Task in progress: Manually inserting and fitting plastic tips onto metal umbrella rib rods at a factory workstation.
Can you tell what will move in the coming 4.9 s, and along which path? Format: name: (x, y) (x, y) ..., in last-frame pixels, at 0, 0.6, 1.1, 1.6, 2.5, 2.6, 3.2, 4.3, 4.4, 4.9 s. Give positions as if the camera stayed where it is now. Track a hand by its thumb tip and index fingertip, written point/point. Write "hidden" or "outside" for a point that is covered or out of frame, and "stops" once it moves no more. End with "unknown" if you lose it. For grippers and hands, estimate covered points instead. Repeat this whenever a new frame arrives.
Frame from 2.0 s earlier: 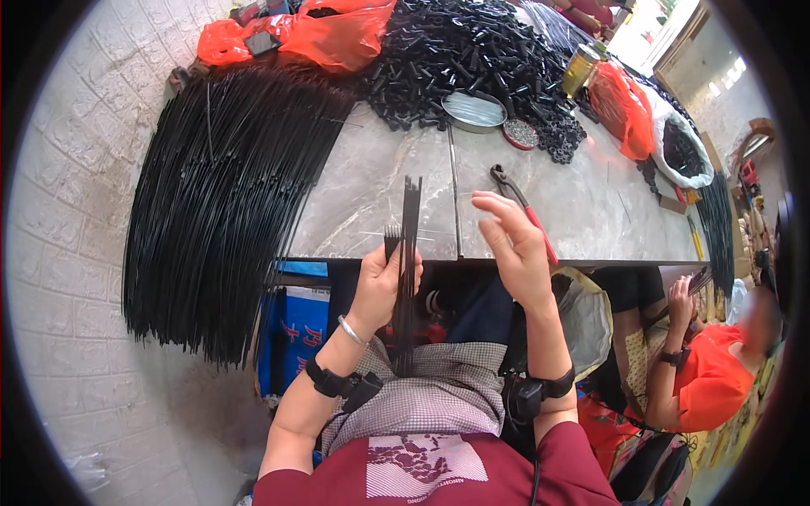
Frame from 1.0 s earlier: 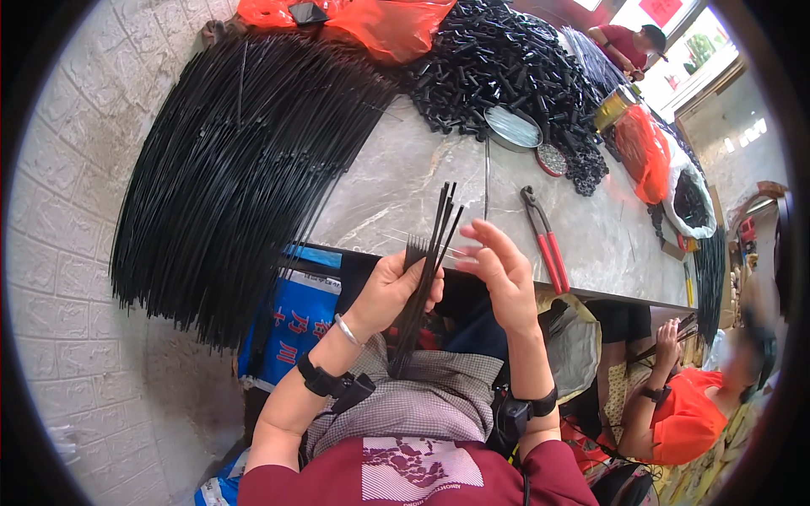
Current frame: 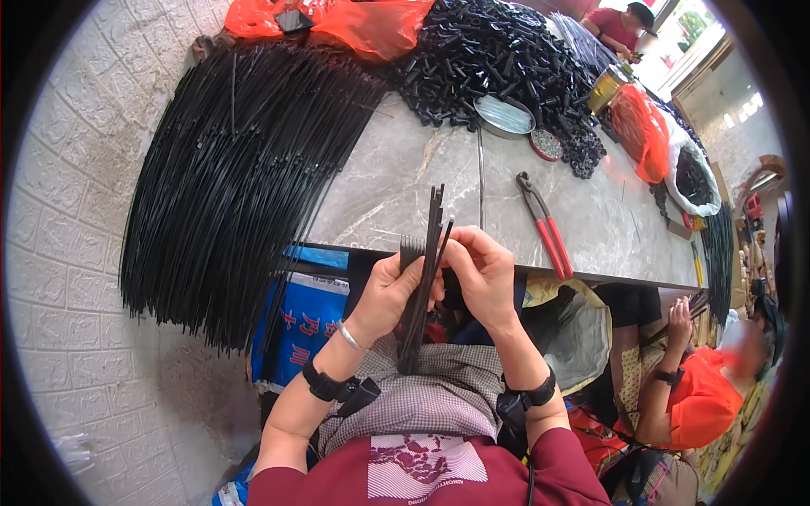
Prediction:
bundle of black umbrella ribs threaded with wire: (420, 291) (417, 309) (425, 324) (445, 313) (445, 310) (445, 310) stops
left hand: (422, 261)/(438, 270) (410, 256)/(429, 268) (431, 279)/(444, 290) (456, 283)/(460, 276) (424, 240)/(425, 237) (423, 238)/(424, 232) (432, 287)/(434, 279) (432, 288)/(433, 289) (433, 286)/(435, 287) (407, 179)/(392, 183)
right hand: (447, 245)/(440, 243) (446, 299)/(452, 277) (425, 328)/(422, 309) (431, 307)/(422, 306) (433, 307)/(425, 311) (433, 306)/(425, 311) (434, 303)/(421, 300) (432, 308)/(419, 306) (433, 307)/(419, 306) (437, 303)/(427, 307)

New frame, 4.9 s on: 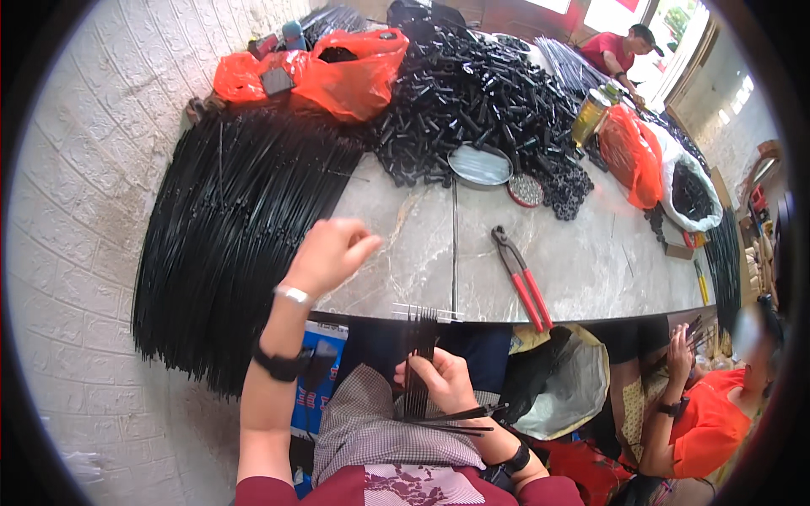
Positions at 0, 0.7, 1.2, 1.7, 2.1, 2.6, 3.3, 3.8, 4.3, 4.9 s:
bundle of black umbrella ribs threaded with wire: (418, 369) (427, 373) (417, 380) (413, 380) (415, 380) (413, 380) (410, 379) (410, 380) (407, 384) (403, 389)
black plastic tubular tip: hidden (389, 213) (385, 308) (383, 306) (390, 303) (391, 305) (390, 310) (391, 311) (389, 312) (383, 318)
left hand: (377, 245)/(365, 249) (392, 224)/(386, 204) (375, 305)/(391, 303) (377, 304)/(389, 298) (382, 305)/(395, 298) (383, 308)/(397, 305) (384, 313)/(397, 313) (383, 311)/(398, 313) (392, 333)/(398, 317) (383, 337)/(393, 323)
right hand: (413, 359)/(406, 362) (423, 360)/(414, 363) (414, 368)/(405, 370) (408, 369)/(400, 372) (410, 368)/(401, 372) (407, 368)/(400, 371) (405, 370)/(398, 372) (403, 370)/(396, 372) (401, 372)/(393, 376) (395, 373)/(388, 383)

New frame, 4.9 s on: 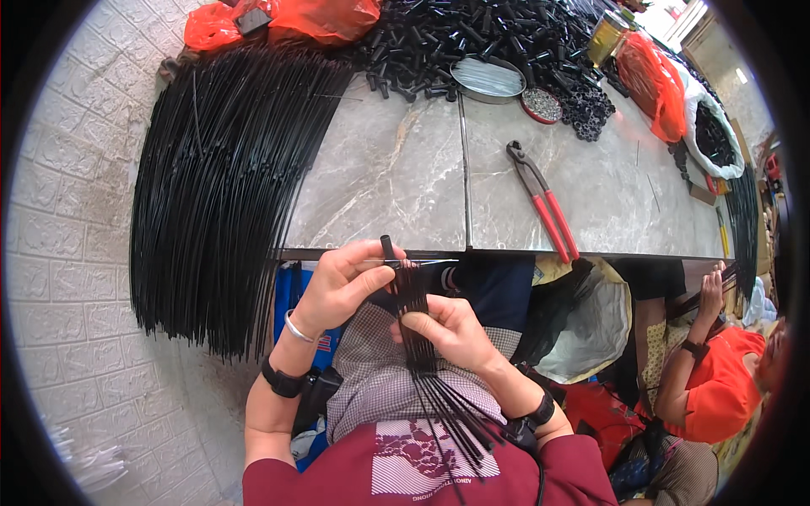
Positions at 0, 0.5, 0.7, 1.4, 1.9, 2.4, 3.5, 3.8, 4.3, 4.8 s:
bundle of black umbrella ribs threaded with wire: (416, 331) (416, 334) (416, 335) (418, 348) (418, 352) (417, 357) (442, 293) (446, 285) (424, 292) (415, 307)
black plastic tubular tip: (389, 249) (390, 246) (389, 247) (389, 258) (387, 263) (382, 271) (438, 243) (451, 221) (430, 222) (421, 233)
left hand: (390, 272)/(400, 255) (390, 267)/(399, 243) (388, 267)/(395, 245) (387, 277)/(396, 259) (383, 283)/(396, 263) (378, 289)/(391, 269) (424, 258)/(439, 209) (428, 241)/(437, 201) (427, 279)/(410, 223) (411, 263)/(406, 224)
right hand: (407, 313)/(399, 325) (405, 313)/(398, 323) (405, 314)/(394, 322) (413, 291)/(407, 275) (410, 301)/(401, 290) (405, 311)/(395, 305) (439, 293)/(412, 296) (449, 278)/(420, 273) (432, 277)/(408, 266) (420, 291)/(413, 299)

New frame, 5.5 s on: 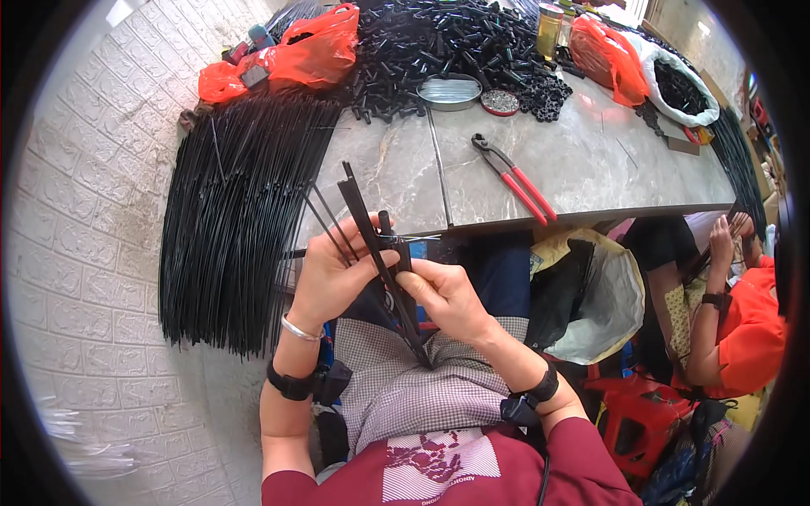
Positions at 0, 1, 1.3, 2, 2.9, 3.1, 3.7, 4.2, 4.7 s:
black plastic tubular tip: (385, 225) (378, 239) (376, 238) (374, 233) (377, 228) (375, 233) (384, 238) (384, 246) (374, 241)
left hand: (391, 254)/(387, 220) (384, 271)/(381, 237) (380, 266)/(380, 233) (376, 262)/(378, 231) (387, 260)/(380, 229) (383, 264)/(379, 232) (400, 268)/(388, 238) (401, 282)/(401, 245) (385, 273)/(383, 230)

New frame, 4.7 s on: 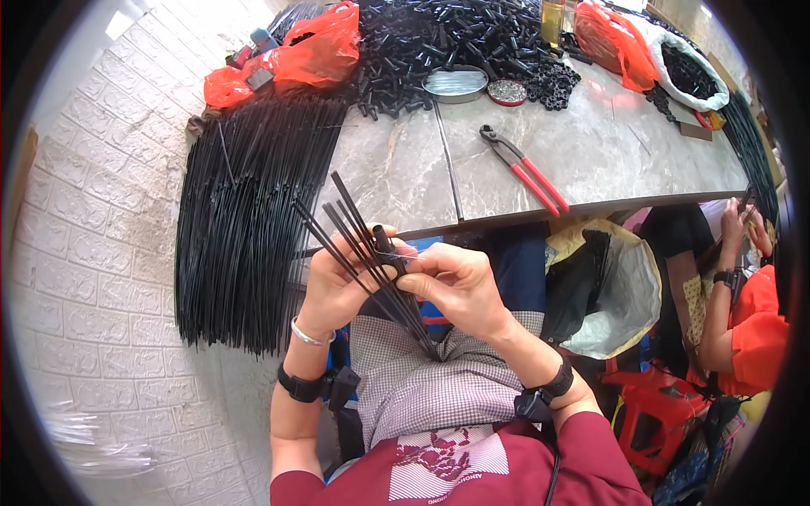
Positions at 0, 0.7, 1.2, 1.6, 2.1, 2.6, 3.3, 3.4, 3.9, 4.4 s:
bundle of black umbrella ribs threaded with wire: (390, 288) (386, 285) (386, 282) (384, 280) (380, 282) stops
black plastic tubular tip: (382, 239) (374, 234) (375, 233) (374, 228) (369, 234) (369, 230) (362, 229) (362, 229) (353, 236) (362, 232)
left hand: (394, 271)/(391, 228) (385, 260)/(377, 227) (386, 262)/(381, 223) (384, 253)/(379, 219) (377, 262)/(378, 223) (376, 255)/(375, 222) (372, 256)/(372, 223) stops
right hand: (404, 282)/(407, 273) (399, 273)/(399, 260) (397, 274)/(397, 265) (396, 263)/(396, 256) (393, 275)/(393, 263) (398, 265)/(397, 255) (392, 269)/(395, 257) stops

